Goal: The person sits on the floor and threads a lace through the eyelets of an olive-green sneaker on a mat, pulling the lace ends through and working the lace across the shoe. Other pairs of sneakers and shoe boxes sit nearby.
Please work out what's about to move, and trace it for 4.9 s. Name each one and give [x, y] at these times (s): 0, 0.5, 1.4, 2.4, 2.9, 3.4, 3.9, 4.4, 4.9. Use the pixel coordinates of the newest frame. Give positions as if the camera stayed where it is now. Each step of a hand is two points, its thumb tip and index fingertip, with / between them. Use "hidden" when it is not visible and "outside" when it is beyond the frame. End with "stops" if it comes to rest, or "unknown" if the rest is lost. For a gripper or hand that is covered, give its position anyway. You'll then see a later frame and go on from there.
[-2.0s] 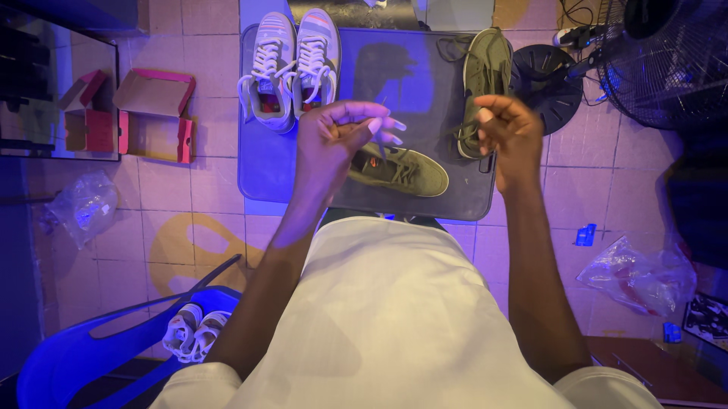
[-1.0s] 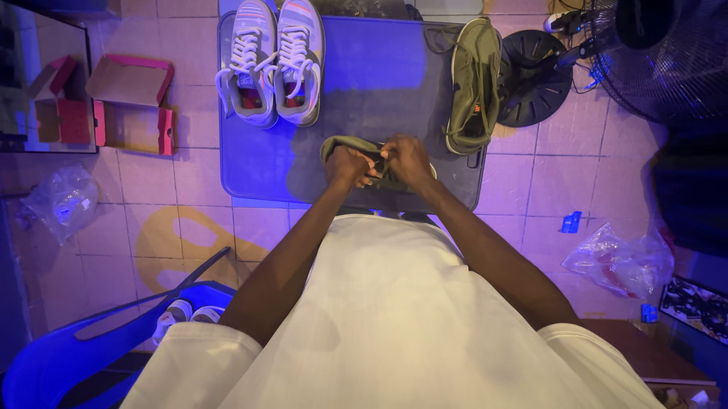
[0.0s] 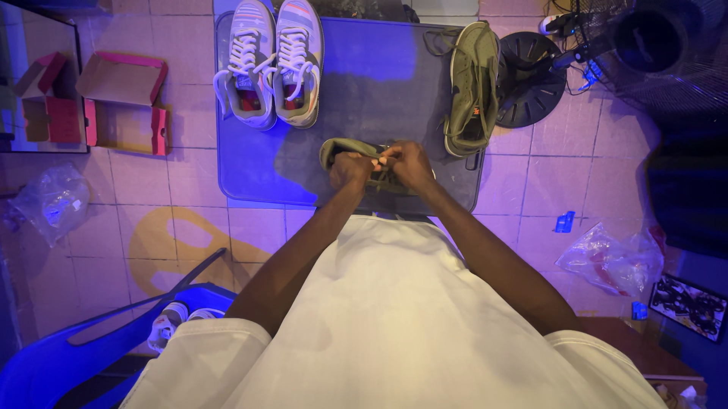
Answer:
dark olive shoelace: [384, 167] [385, 167] [388, 167] [389, 164] [388, 164] [392, 160] [396, 145] [406, 140] [404, 125]
left hand: [371, 159]/[371, 162] [377, 163]/[374, 162] [377, 159]/[378, 162] [383, 152]/[372, 150] [379, 155]/[379, 157] [371, 165]/[371, 167] [380, 174]/[384, 156] [381, 156]/[388, 143] [392, 143]/[385, 124]
right hand: [381, 161]/[381, 157] [380, 158]/[381, 155] [387, 157]/[388, 151] [388, 158]/[387, 153] [381, 148]/[382, 148] [396, 130]/[399, 129] [414, 111]/[415, 113] [430, 87]/[429, 91] [438, 77]/[433, 82]

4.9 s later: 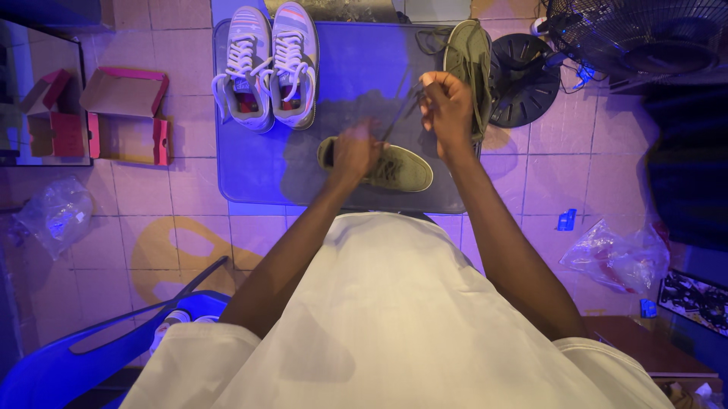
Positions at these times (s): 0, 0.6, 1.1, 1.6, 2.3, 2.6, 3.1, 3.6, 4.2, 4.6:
dark olive shoelace: [396, 123] [386, 132] [396, 144] [390, 162] [389, 162] [385, 159] [387, 162] [385, 167] stops
left hand: [386, 142]/[378, 125] [386, 104]/[387, 113] [364, 68]/[355, 52] [360, 175]/[364, 192] [368, 168]/[376, 179] [371, 170]/[377, 183] [366, 166]/[375, 189] [369, 175]/[379, 186] [368, 178]/[377, 188] [374, 186]/[379, 185]
right hand: [425, 76]/[421, 81] [462, 112]/[462, 102] [524, 137]/[530, 127] [543, 96]/[536, 85] [396, 146]/[399, 141] [400, 141]/[401, 139] [479, 127]/[469, 116] [389, 169]/[383, 166] [383, 177]/[383, 176] [377, 178]/[379, 176]

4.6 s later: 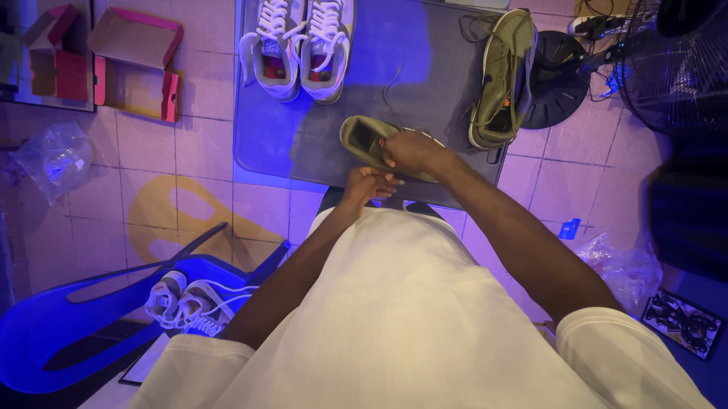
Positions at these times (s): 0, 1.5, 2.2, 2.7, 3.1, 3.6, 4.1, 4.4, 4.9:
olive-green sneaker: [395, 149] [383, 159] [382, 159] [381, 158] [389, 166] [388, 166] [388, 162] [394, 164] [401, 168]
dark olive shoelace: [398, 151] [388, 166] [386, 174] [387, 174] [394, 164] [399, 168] [392, 161] [390, 156] [388, 152]
left hand: [389, 173]/[395, 172] [371, 177]/[374, 183] [343, 196]/[344, 204] [348, 202]/[347, 208] [397, 152]/[390, 160] [380, 151]/[388, 141] [381, 147]/[387, 142] [384, 143]/[388, 138] [383, 138]/[386, 135]
right hand: [393, 165]/[395, 163] [398, 179]/[439, 135] [400, 198]/[421, 156] [402, 197]/[421, 154] [396, 154]/[388, 139] [425, 154]/[423, 149] [396, 163]/[398, 161] [393, 156]/[397, 158] [391, 150]/[395, 153]

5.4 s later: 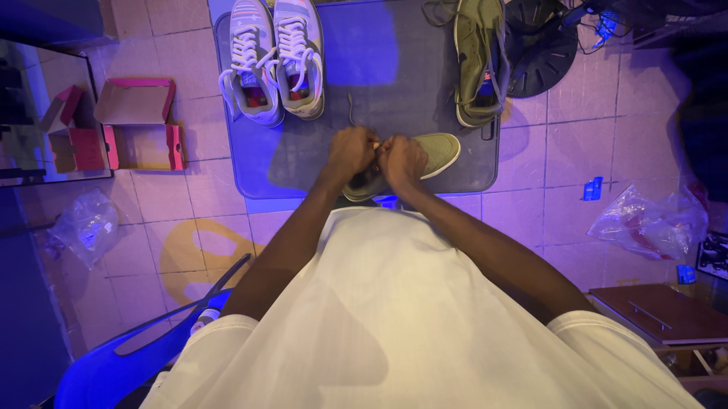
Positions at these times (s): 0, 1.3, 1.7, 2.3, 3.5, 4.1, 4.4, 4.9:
olive-green sneaker: [400, 165] [399, 168] [395, 169] [394, 168] [395, 168] [388, 157] stops
dark olive shoelace: [379, 149] [386, 156] [386, 152] [380, 146] [404, 149] [399, 156] [395, 163] [390, 165]
left hand: [376, 144]/[378, 139] [378, 132]/[367, 136] [360, 105]/[355, 118] [339, 79]/[343, 90] [363, 178]/[362, 202] [374, 156]/[371, 178] [371, 164]/[384, 173] [376, 180]/[378, 181]
right hand: [380, 146]/[386, 149] [388, 151]/[390, 154] [407, 152]/[407, 159] [405, 152]/[407, 159] [422, 82]/[418, 91] [415, 112]/[411, 108] [389, 151]/[381, 146] [382, 170]/[379, 169]

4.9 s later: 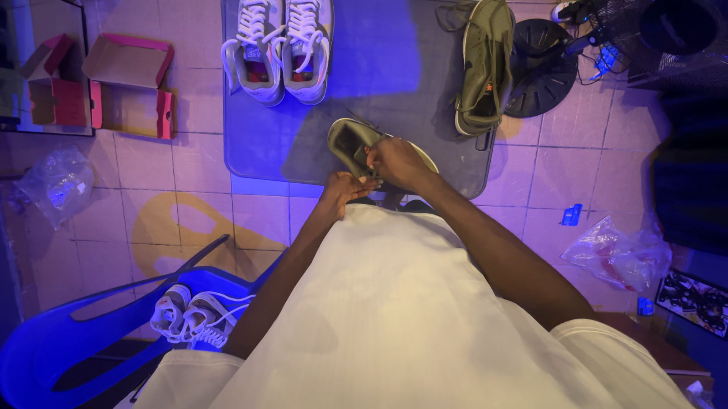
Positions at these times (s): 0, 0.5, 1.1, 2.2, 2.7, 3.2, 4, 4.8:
olive-green sneaker: [382, 157] [383, 155] [383, 157] [378, 152] [379, 154] [379, 154] [382, 155] [399, 164]
dark olive shoelace: [384, 162] [385, 161] [383, 165] [352, 180] [380, 160] [383, 157] stops
left hand: [368, 176]/[370, 178] [363, 172]/[370, 176] [373, 173]/[375, 174] [296, 225]/[301, 230] [330, 170]/[334, 171] [381, 124]/[376, 122] [374, 138]/[376, 135] [379, 146]/[376, 141]
right hand: [376, 167]/[373, 165] [375, 168]/[375, 167] [373, 172]/[374, 164] [375, 152]/[368, 152] [399, 136]/[393, 131] [385, 144]/[381, 143] [391, 147]/[388, 150] [380, 157]/[381, 164]

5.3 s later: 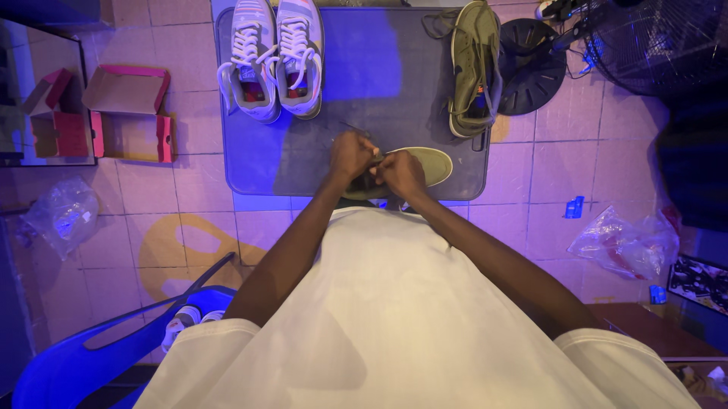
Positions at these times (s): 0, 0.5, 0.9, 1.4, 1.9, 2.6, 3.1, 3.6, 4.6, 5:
olive-green sneaker: [394, 172] [386, 160] [384, 158] [382, 157] [380, 156] [380, 154] [381, 154] [374, 158] [388, 145] [429, 131]
dark olive shoelace: [378, 160] [380, 150] [381, 152] [391, 152] [385, 156] [371, 161] [374, 163] [373, 162] [343, 120] [343, 120]
left hand: [377, 148]/[374, 147] [360, 120]/[355, 118] [370, 127]/[365, 124] [356, 170]/[364, 187] [353, 164]/[371, 169] [353, 161]/[370, 169] [366, 177]/[375, 176] [362, 174]/[367, 176] [360, 140]/[357, 141] [375, 150]/[381, 149]
right hand: [374, 167]/[378, 173] [394, 154]/[396, 157] [372, 126]/[372, 131] [408, 95]/[399, 94] [380, 140]/[378, 140] [365, 172]/[369, 165] [363, 166]/[362, 163] [386, 161]/[384, 134] [409, 172]/[424, 121] [440, 143]/[451, 87]

